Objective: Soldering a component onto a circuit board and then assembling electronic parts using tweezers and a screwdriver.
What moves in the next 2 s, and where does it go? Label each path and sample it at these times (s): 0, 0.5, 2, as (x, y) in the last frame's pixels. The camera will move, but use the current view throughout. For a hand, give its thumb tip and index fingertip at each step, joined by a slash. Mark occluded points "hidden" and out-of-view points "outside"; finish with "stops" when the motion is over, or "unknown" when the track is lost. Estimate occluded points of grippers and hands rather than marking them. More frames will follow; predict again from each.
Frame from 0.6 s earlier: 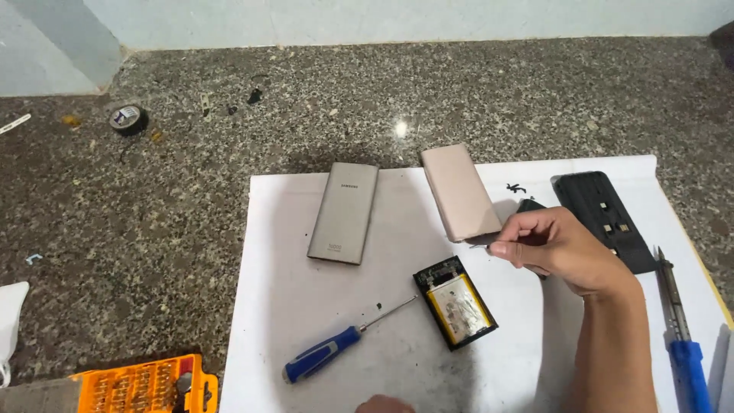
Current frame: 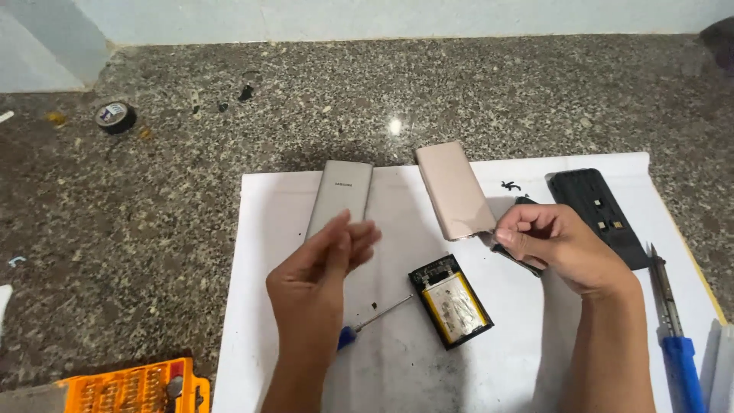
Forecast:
small thin metal tool: (490, 234) (560, 212) hidden
left hand: (346, 239)/(349, 214) (306, 258)/(285, 212) (304, 260)/(290, 228)
right hand: (497, 239)/(503, 250) (514, 232)/(545, 243) (436, 310)/(485, 308)

